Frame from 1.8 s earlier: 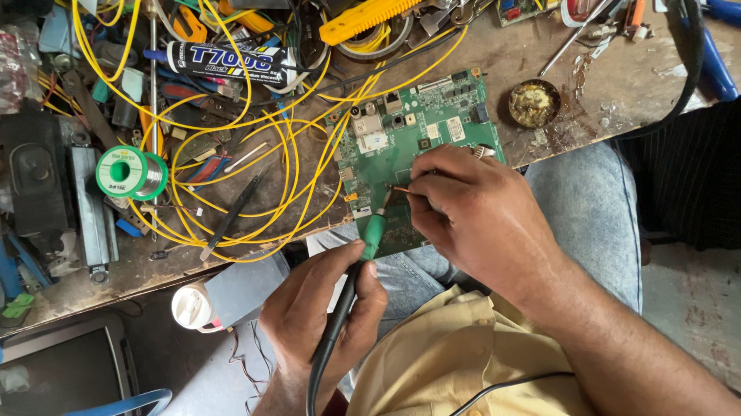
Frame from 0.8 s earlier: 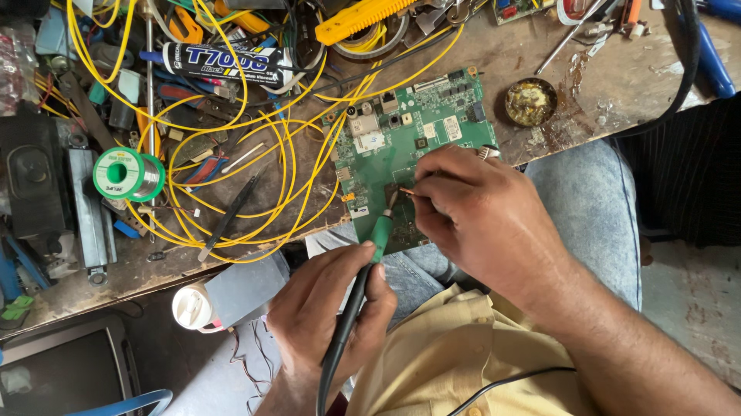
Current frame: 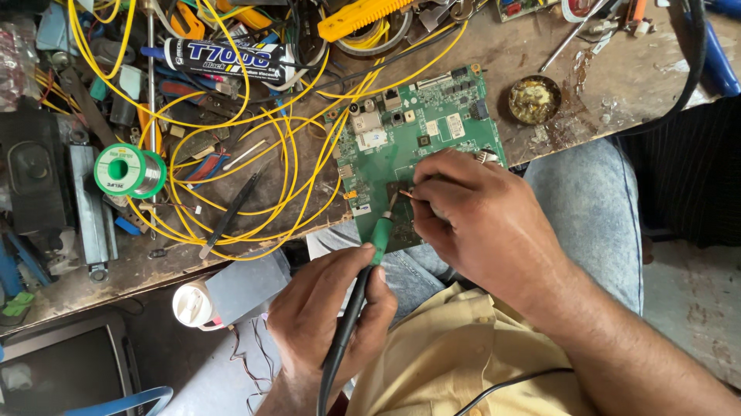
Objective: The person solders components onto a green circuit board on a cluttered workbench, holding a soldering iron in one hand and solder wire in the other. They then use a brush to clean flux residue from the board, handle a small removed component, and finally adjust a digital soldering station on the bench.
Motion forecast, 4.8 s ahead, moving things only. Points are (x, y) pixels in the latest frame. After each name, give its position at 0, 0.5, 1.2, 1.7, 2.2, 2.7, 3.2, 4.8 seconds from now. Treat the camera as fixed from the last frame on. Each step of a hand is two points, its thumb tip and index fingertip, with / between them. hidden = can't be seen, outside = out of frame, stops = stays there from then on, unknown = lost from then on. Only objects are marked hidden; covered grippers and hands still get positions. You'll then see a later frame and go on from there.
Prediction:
soldering iron with green and black handle: (366, 273) (370, 276) (370, 275) (370, 276) (368, 272) (366, 280) (369, 284) (344, 306)
white and pink desoldering wick spool: (438, 211) (443, 216) (443, 212) (445, 214) (442, 211) (441, 217) (443, 224) (599, 239)
left hand: (375, 269)/(362, 244) (376, 274)/(363, 249) (378, 270)/(365, 245) (377, 273)/(364, 248) (376, 270)/(363, 245) (372, 277)/(359, 252) (376, 280)/(363, 257) (356, 313)/(333, 287)
right hand: (418, 209)/(427, 200) (421, 215)/(427, 206) (422, 212)/(431, 204) (422, 210)/(434, 204) (417, 206)/(429, 200) (417, 216)/(426, 207) (422, 222)/(432, 213) (561, 239)/(571, 224)

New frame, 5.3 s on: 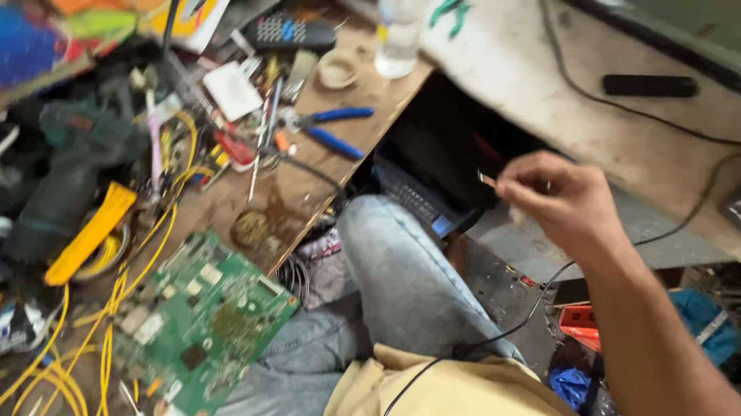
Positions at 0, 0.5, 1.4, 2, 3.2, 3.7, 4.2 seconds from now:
soldering iron with green and black handle: outside (188, 406) (394, 285) (702, 220) outside hidden hidden
white and pink desoldering wick spool: (520, 210) (419, 96) (354, 131) stops
right hand: (507, 190)/(508, 186) (401, 99)/(403, 89) (451, 324)/(401, 284) (707, 246)/(685, 222) outside unknown

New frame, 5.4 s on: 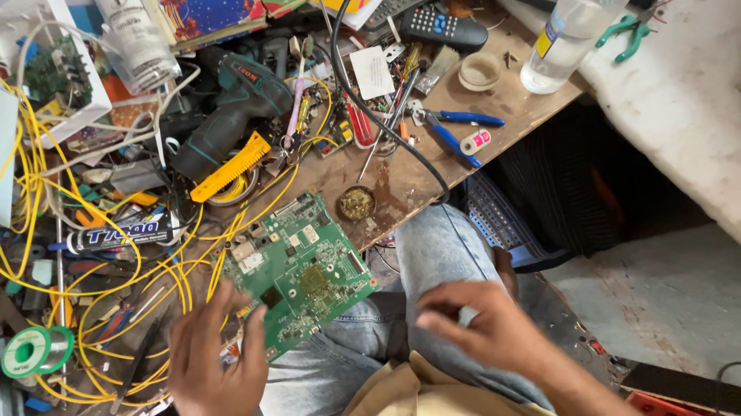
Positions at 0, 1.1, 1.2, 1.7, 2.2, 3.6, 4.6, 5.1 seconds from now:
purple and white toothbrush: (296, 102) hidden hidden outside outside outside outside (234, 255)
clear spray bottle: (567, 40) (567, 40) (567, 40) (567, 40) outside outside outside (529, 75)
left hand: (260, 306)/(225, 283) (310, 77)/(298, 72) (314, 76)/(304, 65) outside outside outside outside (266, 275)/(244, 247)
right hand: (424, 318)/(422, 305) (527, 234)/(542, 213) (589, 180)/(612, 157) (569, 22)/outside (568, 36)/outside (561, 29)/outside (556, 21)/outside unknown

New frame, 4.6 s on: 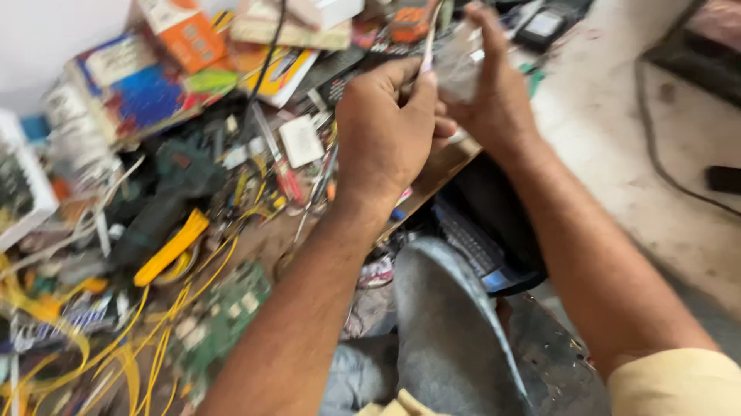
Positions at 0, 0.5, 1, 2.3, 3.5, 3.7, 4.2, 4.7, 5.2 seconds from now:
purple and white toothbrush: (426, 64) (142, 353) (175, 362) (196, 392) (216, 373) (218, 393) (203, 389) (203, 374) (215, 368)
clear spray bottle: (459, 67) (419, 133) stops
left hand: (433, 72)/(442, 68) (171, 368)/(151, 343) (200, 384)/(162, 355) outside/(191, 382) outside/(199, 385) outside/(197, 388) outside/(192, 379) outside/(198, 380) outside/(205, 376)

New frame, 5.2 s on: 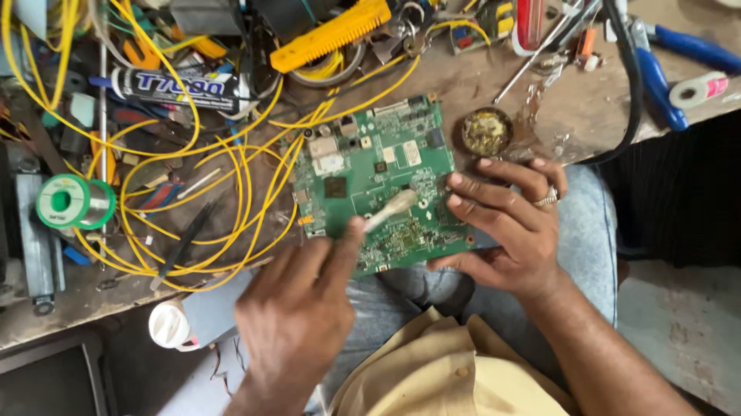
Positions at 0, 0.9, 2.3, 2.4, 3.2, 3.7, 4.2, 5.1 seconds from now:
purple and white toothbrush: (367, 226) (361, 253) (377, 278) (359, 260) (383, 278) (359, 246) (363, 255) (361, 245)
left hand: (331, 283)/(359, 233) (319, 294)/(345, 242) (324, 322)/(353, 268) (322, 315)/(354, 267) (340, 322)/(364, 264) (324, 301)/(353, 258) (331, 303)/(360, 255) (327, 297)/(353, 242)

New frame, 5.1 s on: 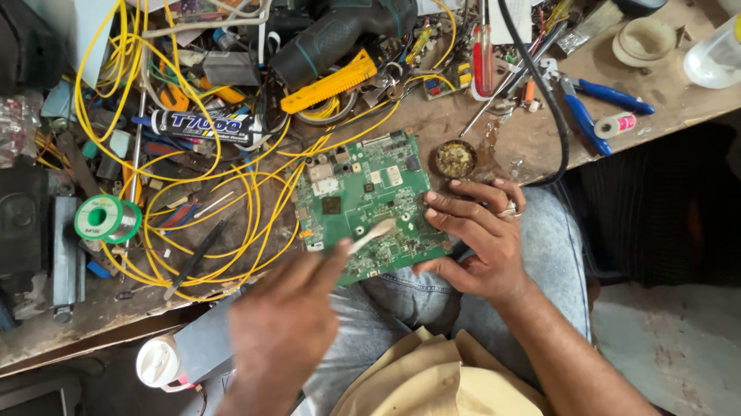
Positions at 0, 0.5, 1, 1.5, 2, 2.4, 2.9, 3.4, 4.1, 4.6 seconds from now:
purple and white toothbrush: (354, 247) (365, 234) (360, 241) (344, 255) (359, 244) (346, 233) (352, 257) (374, 249) (359, 261) (361, 262)
left hand: (325, 293)/(347, 244) (324, 294)/(344, 243) (327, 289)/(349, 234) (322, 293)/(349, 232) (325, 289)/(350, 233) (307, 282)/(331, 238) (327, 301)/(353, 243) (330, 300)/(358, 246) (325, 296)/(348, 243) (326, 291)/(348, 238)

